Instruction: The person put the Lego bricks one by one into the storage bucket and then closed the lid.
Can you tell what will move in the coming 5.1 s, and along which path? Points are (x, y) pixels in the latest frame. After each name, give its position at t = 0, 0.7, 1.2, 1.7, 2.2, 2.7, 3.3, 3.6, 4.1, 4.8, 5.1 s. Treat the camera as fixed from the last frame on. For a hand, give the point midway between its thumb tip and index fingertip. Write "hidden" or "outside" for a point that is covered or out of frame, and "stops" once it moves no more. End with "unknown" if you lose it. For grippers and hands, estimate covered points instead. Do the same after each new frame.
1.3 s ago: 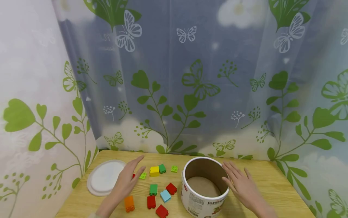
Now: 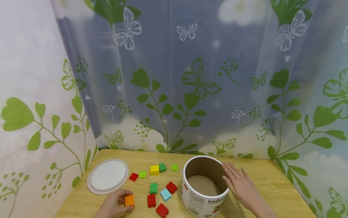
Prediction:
orange Lego brick: (129, 201) (138, 187) (151, 175) (162, 168) (175, 163) (190, 161) (202, 165) (204, 168) (203, 168) (192, 181) (192, 181)
left hand: (136, 196) (145, 183) (156, 172) (167, 166) (180, 161) (193, 160) (205, 163) (206, 166) (206, 166) (202, 160) (199, 157)

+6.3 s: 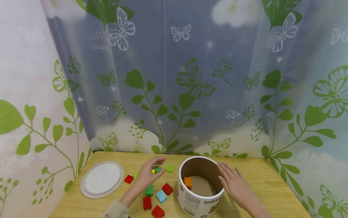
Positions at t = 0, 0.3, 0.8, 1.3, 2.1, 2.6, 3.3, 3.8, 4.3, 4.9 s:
red Lego brick: (147, 203) (147, 203) (147, 203) (147, 202) (145, 199) (146, 185) (154, 173) (169, 166) (186, 164) (202, 167)
left hand: (167, 162) (161, 167) (155, 179) (154, 194) (151, 194) (151, 181) (159, 170) (172, 164) (188, 162) (203, 165)

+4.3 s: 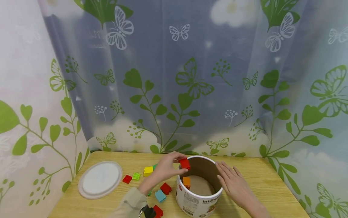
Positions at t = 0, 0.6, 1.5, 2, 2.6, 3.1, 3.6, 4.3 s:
red Lego brick: (185, 164) (200, 167) (201, 172) (194, 182) stops
left hand: (187, 161) (202, 165) (202, 169) (202, 162) (190, 155) (175, 157) (164, 161) (154, 176)

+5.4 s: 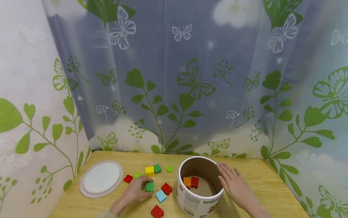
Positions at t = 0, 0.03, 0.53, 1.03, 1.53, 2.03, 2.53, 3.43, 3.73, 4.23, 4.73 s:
green Lego brick: (150, 187) (150, 186) (152, 180) (156, 174) (165, 168) (180, 165) (192, 166) (204, 174) (204, 175) (202, 191) (202, 191)
left hand: (155, 184) (155, 184) (157, 177) (161, 171) (169, 165) (183, 163) (195, 165) (206, 172) (206, 174) (206, 169) (200, 161)

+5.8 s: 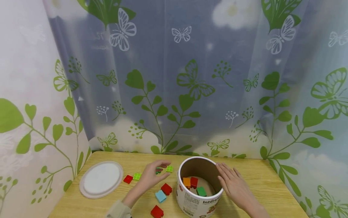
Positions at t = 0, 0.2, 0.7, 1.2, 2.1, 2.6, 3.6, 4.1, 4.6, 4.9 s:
red Lego brick: (157, 212) (157, 212) (157, 212) (157, 212) (155, 208) (151, 188) (162, 167) (181, 164) (195, 167) (200, 169)
left hand: (171, 165) (170, 169) (166, 186) (164, 202) (160, 204) (157, 185) (167, 164) (185, 161) (198, 165) (203, 166)

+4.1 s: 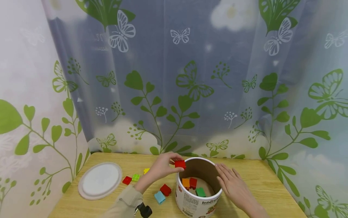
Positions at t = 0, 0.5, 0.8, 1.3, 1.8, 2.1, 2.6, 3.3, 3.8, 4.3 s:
red Lego brick: (180, 164) (194, 168) (199, 170) (201, 171) (202, 172) (207, 185) stops
left hand: (184, 162) (197, 166) (202, 166) (204, 168) (203, 169) (205, 165) (200, 160) (182, 159) (168, 170) (162, 186)

